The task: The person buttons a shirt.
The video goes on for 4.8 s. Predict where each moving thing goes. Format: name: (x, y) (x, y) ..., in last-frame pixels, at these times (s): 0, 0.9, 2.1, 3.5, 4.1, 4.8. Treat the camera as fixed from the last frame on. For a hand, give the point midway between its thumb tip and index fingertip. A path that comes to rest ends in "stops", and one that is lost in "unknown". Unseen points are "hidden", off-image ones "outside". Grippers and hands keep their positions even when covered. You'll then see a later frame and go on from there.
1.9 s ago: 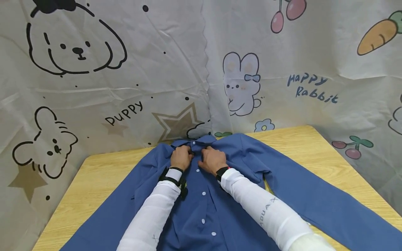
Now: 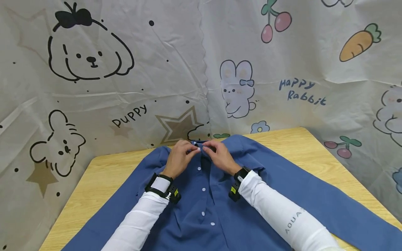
right hand: (199, 145) (199, 148) (198, 151) (200, 154) stops

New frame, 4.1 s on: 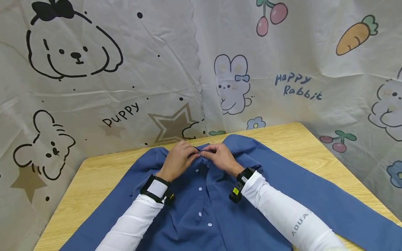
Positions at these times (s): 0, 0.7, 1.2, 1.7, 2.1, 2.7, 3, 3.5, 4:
left hand: (195, 153) (195, 152) (193, 150) (193, 152) (192, 150) (189, 153) (189, 163) (189, 169) (189, 166)
right hand: (197, 151) (196, 151) (196, 150) (195, 152) (195, 149) (195, 146) (194, 147) (207, 153) (205, 161)

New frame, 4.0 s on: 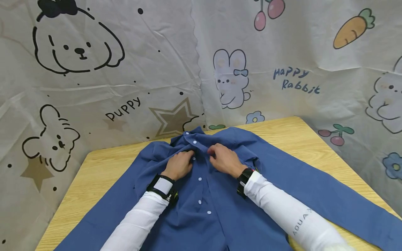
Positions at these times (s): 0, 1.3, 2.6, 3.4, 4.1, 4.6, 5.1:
left hand: (189, 159) (189, 158) (199, 148) (200, 151) (198, 156) (196, 155) (195, 153)
right hand: (204, 154) (204, 158) (201, 146) (200, 149) (200, 152) stops

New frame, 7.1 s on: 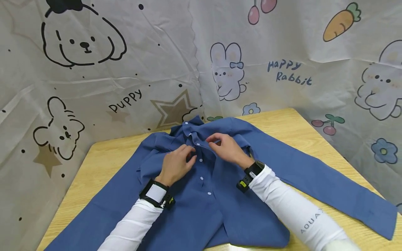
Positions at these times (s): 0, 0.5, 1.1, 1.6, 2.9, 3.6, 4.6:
left hand: (191, 153) (196, 157) (195, 158) (192, 155) (202, 148) (201, 157) (198, 158)
right hand: (203, 141) (210, 157) (209, 162) (208, 158) (201, 149) (202, 154) (201, 158)

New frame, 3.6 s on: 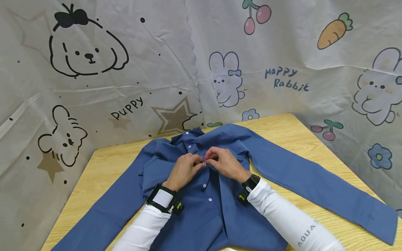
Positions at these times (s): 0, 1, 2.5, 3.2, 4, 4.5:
left hand: (200, 162) (198, 163) (195, 152) (192, 152) (193, 154) (191, 165)
right hand: (201, 159) (200, 162) (197, 150) (195, 151) (196, 149) (199, 157)

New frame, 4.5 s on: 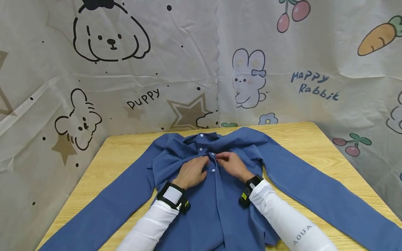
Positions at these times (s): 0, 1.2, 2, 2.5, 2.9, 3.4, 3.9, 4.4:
blue button-up shirt: (212, 184) (213, 191) (213, 192) (214, 193) (216, 190) stops
left hand: (203, 165) (207, 175) (208, 175) (210, 175) (208, 166) (214, 170) stops
right hand: (212, 157) (212, 178) (212, 180) (215, 178) (220, 168) (219, 164) (219, 164) (216, 166)

